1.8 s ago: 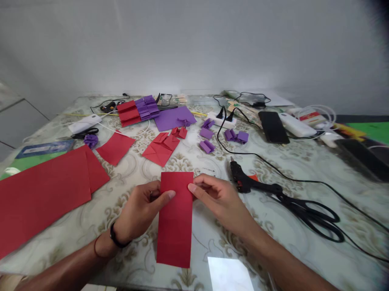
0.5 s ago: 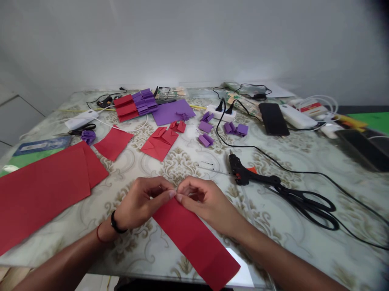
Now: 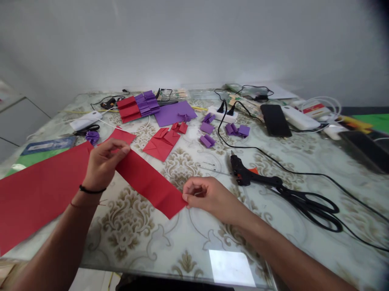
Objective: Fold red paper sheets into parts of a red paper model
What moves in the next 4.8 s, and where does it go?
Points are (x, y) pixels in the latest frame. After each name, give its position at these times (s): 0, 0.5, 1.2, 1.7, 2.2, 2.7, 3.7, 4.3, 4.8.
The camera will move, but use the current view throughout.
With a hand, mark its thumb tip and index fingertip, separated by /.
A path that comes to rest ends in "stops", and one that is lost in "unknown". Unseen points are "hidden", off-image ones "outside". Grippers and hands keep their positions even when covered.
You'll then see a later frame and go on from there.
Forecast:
creased red rectangular paper sheet: (149, 181) (157, 179) (179, 186) (176, 198) (188, 187) (185, 163) (184, 223) (161, 210) (172, 204)
left hand: (129, 148)/(127, 150) (140, 152)/(137, 154) (175, 205)/(183, 188) (171, 199)/(159, 210) (169, 196)/(152, 207) unknown
right hand: (184, 199)/(185, 200) (186, 201)/(168, 175) (191, 181)/(185, 182) (193, 178)/(192, 184) (207, 163)/(207, 172) (180, 186)/(185, 190) (183, 211)/(180, 214) (207, 202)/(205, 207) (175, 198)/(173, 203)

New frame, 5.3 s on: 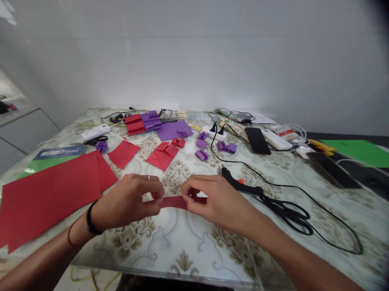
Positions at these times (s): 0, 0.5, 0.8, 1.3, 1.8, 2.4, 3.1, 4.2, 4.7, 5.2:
creased red rectangular paper sheet: (174, 202) (185, 188) (176, 195) (169, 184) (180, 198) (181, 205) (180, 208) (180, 205) (181, 209) (182, 213)
left hand: (158, 198)/(159, 207) (146, 172)/(148, 186) (172, 191)/(166, 207) (178, 187)/(169, 195) (171, 188)/(174, 185) (167, 183)/(171, 184) (163, 183)/(168, 183) (163, 182)/(156, 193) (160, 183)/(156, 192) (157, 186)/(167, 188)
right hand: (188, 199)/(186, 204) (195, 175)/(198, 182) (186, 182)/(187, 187) (167, 206)/(172, 174) (184, 190)/(181, 194) (188, 183)/(186, 186) (192, 184)/(195, 191) (192, 183)/(190, 187) (193, 183)/(195, 191) (196, 186)/(190, 187)

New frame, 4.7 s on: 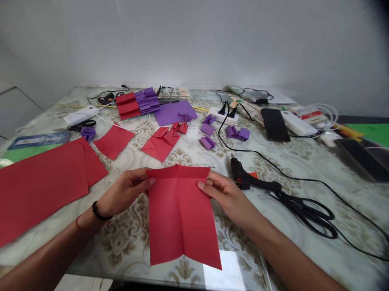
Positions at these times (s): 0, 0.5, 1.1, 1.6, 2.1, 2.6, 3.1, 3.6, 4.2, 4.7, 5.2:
creased red rectangular paper sheet: (181, 213) (182, 218) (175, 210) (170, 208) (169, 204) (167, 202) (168, 205) (166, 197) (168, 196) (170, 199) (167, 204)
left hand: (155, 179)/(150, 190) (150, 183)/(163, 186) (160, 186)/(161, 182) (153, 186)/(164, 186) (156, 187)/(160, 183) (156, 191)/(167, 187) (158, 197)/(166, 189) (160, 191)/(171, 190) (158, 202)/(169, 192) (162, 203)/(169, 183) (150, 181)/(157, 178)
right hand: (197, 180)/(198, 189) (200, 183)/(192, 184) (194, 187)/(188, 184) (193, 190)/(184, 185) (203, 217)/(183, 217) (193, 217)/(178, 217) (182, 227)/(177, 220) (180, 208)/(172, 208) (184, 200)/(179, 196) (185, 198)/(181, 179) (196, 194)/(191, 201)

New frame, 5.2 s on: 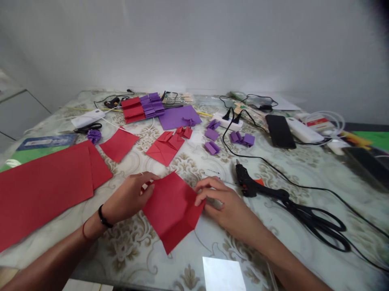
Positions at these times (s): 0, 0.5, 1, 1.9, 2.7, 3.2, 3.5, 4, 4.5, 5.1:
creased red rectangular paper sheet: (173, 209) (182, 192) (179, 172) (188, 163) (185, 164) (188, 171) (187, 167) (202, 186) (173, 189) (171, 185)
left hand: (155, 186)/(162, 182) (150, 166)/(144, 173) (148, 165)/(142, 160) (159, 201)/(161, 177) (148, 187)/(151, 183) (147, 178)/(142, 180) (157, 182)/(138, 162) (177, 198)/(171, 188) (156, 197)/(145, 204) (162, 222)/(179, 212)
right hand: (201, 200)/(197, 208) (220, 180)/(219, 183) (208, 193)/(198, 180) (219, 192)/(211, 179) (228, 192)/(219, 186) (222, 181)/(216, 190) (224, 176)/(219, 175) (198, 191)/(195, 194) (216, 193)/(221, 174) (189, 203)/(174, 199)

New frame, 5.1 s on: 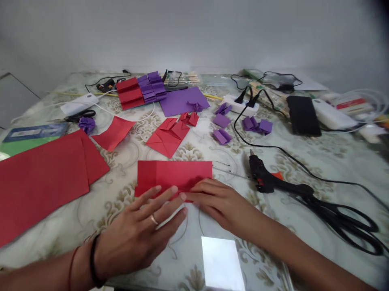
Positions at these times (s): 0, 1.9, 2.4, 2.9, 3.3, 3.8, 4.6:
creased red rectangular paper sheet: (174, 181) (184, 185) (184, 184) (178, 185) (177, 182) stops
left hand: (163, 222)/(183, 213) (167, 215)/(183, 204) (164, 212)/(182, 205) (167, 221)/(180, 207) (172, 220)/(180, 201) (170, 200)/(194, 199) (179, 216)/(195, 203)

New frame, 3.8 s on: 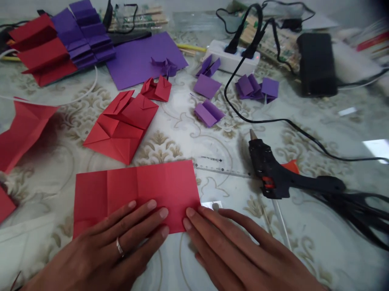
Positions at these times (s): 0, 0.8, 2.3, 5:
left hand: (128, 244)/(167, 233) (145, 266)/(169, 235) (120, 290)/(141, 237) outside/(145, 238)

